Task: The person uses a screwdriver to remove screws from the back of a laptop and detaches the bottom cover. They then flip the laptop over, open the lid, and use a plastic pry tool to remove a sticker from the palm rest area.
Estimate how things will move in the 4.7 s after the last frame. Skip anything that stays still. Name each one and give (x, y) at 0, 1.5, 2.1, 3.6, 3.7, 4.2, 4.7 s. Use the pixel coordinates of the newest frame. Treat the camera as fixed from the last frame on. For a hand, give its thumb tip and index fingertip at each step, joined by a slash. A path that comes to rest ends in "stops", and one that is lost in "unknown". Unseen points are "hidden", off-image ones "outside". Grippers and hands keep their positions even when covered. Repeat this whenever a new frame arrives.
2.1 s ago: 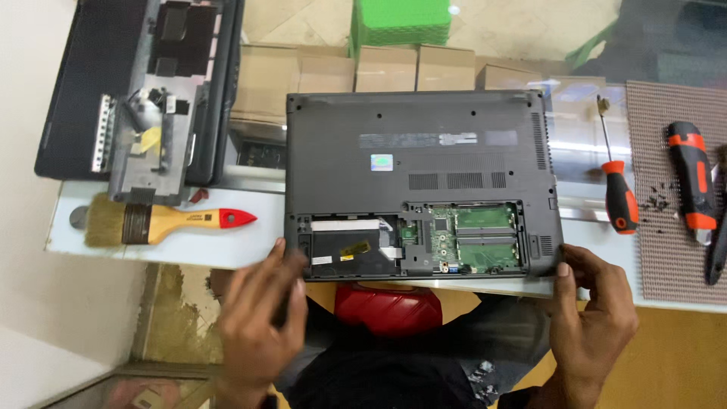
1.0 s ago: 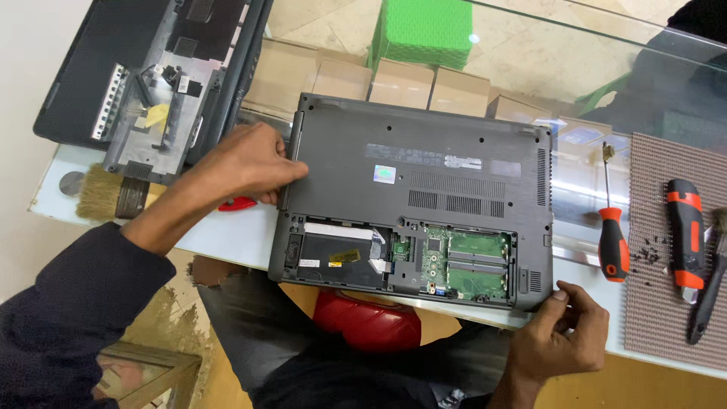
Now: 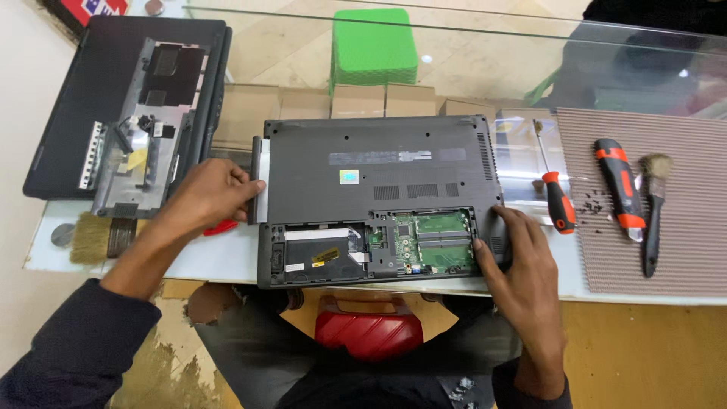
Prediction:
dark gray laptop with exposed circuit board: (381, 201) (381, 201) (381, 201) (381, 201) (381, 201) (381, 201) (382, 180)
silver optical drive with yellow label: (262, 181) (230, 170) (168, 178) (156, 97) stops
left hand: (264, 190)/(250, 195) (195, 170)/(189, 165) (109, 180)/(96, 190) (128, 134)/(128, 143) (127, 133)/(127, 143) (208, 194)/(200, 172) (299, 276)/(283, 227)
right hand: (481, 247)/(494, 213) (304, 95)/(355, 117) (300, 91)/(352, 109) (298, 123)/(324, 125) (300, 124)/(324, 125) (299, 124)/(325, 127) (301, 122)/(347, 117)

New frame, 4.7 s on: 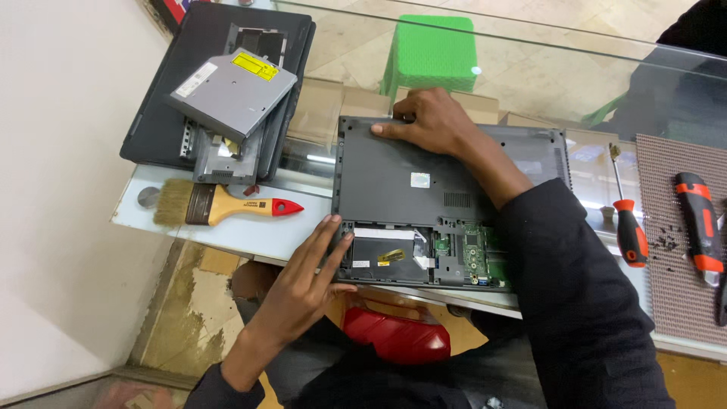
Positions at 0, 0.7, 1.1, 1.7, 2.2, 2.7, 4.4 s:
silver optical drive with yellow label: (234, 93) (234, 93) (234, 93) (253, 89) (259, 84) (453, 227) outside
foil-lined cover panel with small parts: (241, 108) (241, 108) (241, 108) (241, 108) (241, 108) (241, 108) (214, 186)
left hand: (354, 288)/(349, 241) (350, 294)/(345, 240) (287, 193)/(251, 128) (292, 125)/(234, 65) (293, 129)/(236, 51) (462, 307)/(438, 184) (262, 142)/(254, 161)
right hand: (372, 133)/(418, 133) (371, 141)/(395, 127) (457, 253)/(452, 209) (504, 257)/(504, 243) (508, 257)/(507, 244) (457, 264)/(457, 226) outside

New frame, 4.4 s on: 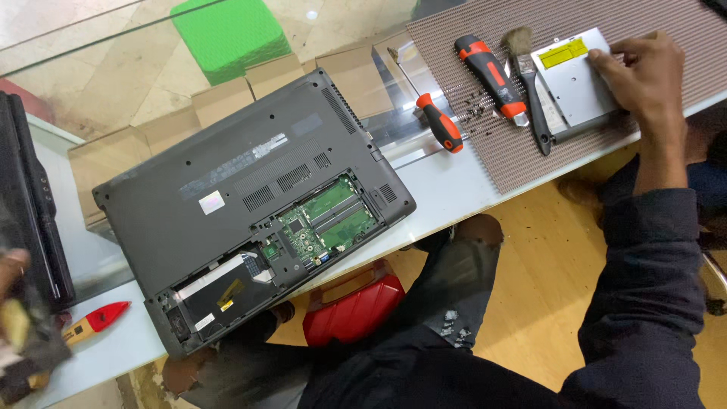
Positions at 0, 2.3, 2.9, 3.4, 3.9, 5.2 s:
dark gray laptop with exposed circuit board: (252, 210) (252, 210) (252, 210) (247, 204) (253, 207) (338, 187)
foil-lined cover panel with small parts: (23, 335) hidden hidden hidden (327, 140) (327, 140)
left hand: (46, 255)/(59, 276) (247, 319)/(225, 303) (218, 336)/(158, 328) (179, 347)/(190, 316) (209, 350)/(174, 336) (215, 378)/(216, 321)

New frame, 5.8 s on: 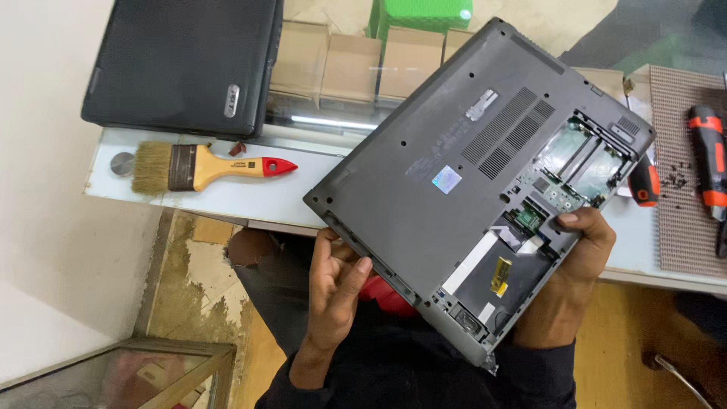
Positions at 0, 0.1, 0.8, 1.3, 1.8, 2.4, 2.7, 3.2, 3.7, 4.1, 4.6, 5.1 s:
dark gray laptop with exposed circuit board: (483, 187) (482, 186) (480, 188) (477, 188) (463, 173) (452, 148) (464, 137) (473, 117) stops
orange and black screwdriver: (640, 159) (640, 159) (640, 159) (640, 159) (640, 159) (640, 159) (640, 159) (638, 146) (597, 199) (515, 187) (485, 189) (474, 194)
left hand: (368, 267)/(359, 230) (367, 266)/(359, 229) (367, 266)/(354, 225) (367, 262)/(360, 232) (365, 248)/(355, 227) (386, 241)/(370, 235) (392, 230)/(376, 235) (372, 175)/(376, 199) (423, 214)/(419, 171) (427, 218)/(426, 169) (426, 220)/(426, 169) (415, 204)/(428, 183)
right hand: (563, 224)/(557, 192) (561, 223)/(551, 195) (557, 217)/(539, 200) (559, 214)/(558, 224) (561, 175)/(555, 189) (544, 142)/(566, 180) (603, 148)/(608, 162) (632, 180)/(648, 152) (669, 192)/(657, 186) (552, 175)/(545, 168) (517, 192)/(497, 183) (502, 220)/(502, 197)

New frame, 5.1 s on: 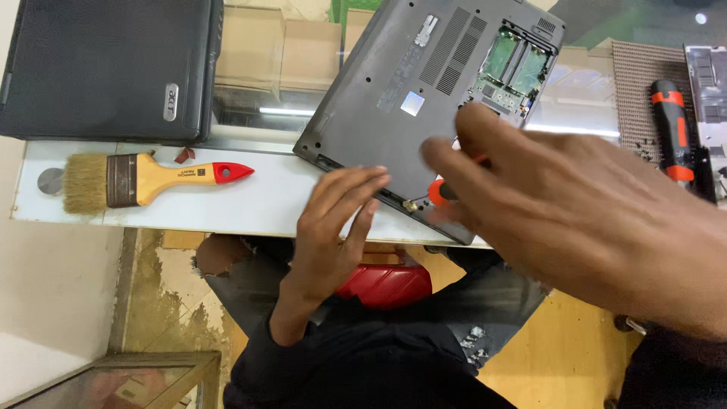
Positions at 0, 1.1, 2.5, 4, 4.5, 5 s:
orange and black screwdriver: (441, 192) (468, 217) (454, 174) (374, 162) (388, 189) (424, 150)
left hand: (379, 207)/(392, 184) (437, 209)/(417, 210) (361, 201)/(379, 181) (369, 185)/(367, 189) (393, 193)/(392, 190) (350, 188)/(354, 159)
right hand: (469, 221)/(467, 197) (446, 260)/(406, 203) (463, 163)/(492, 143) (408, 181)/(325, 193) (441, 203)/(457, 242) (445, 154)/(434, 142)

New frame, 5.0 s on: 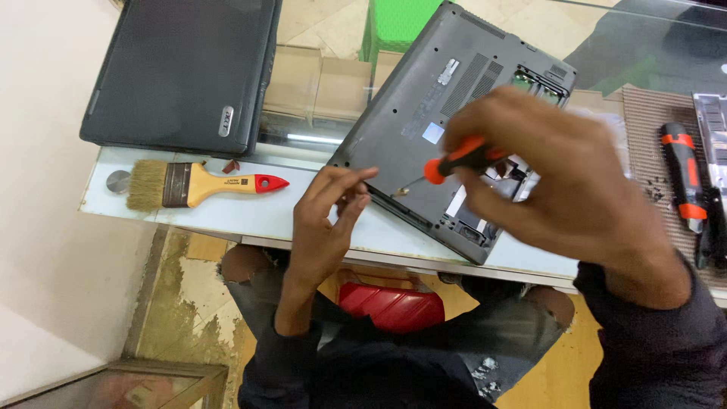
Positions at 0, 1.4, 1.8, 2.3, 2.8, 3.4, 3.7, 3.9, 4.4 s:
orange and black screwdriver: (442, 167) (387, 149) (374, 152) (356, 154) (357, 156) (357, 159) (371, 159) (367, 166) (363, 165)
left hand: (374, 202)/(380, 177) (335, 209)/(343, 196) (336, 209)/(345, 197) (334, 207)/(344, 196) (330, 195)/(325, 203) (377, 170)/(363, 164) (382, 169)/(361, 182) (375, 176)/(373, 171) (370, 175)/(358, 164)
right hand: (459, 170)/(450, 159) (393, 143)/(397, 132) (363, 146)/(384, 136) (378, 132)/(380, 145) (347, 172)/(342, 169) (365, 168)/(353, 140) (361, 178)/(363, 122) (410, 169)/(362, 162) (374, 167)/(360, 158)

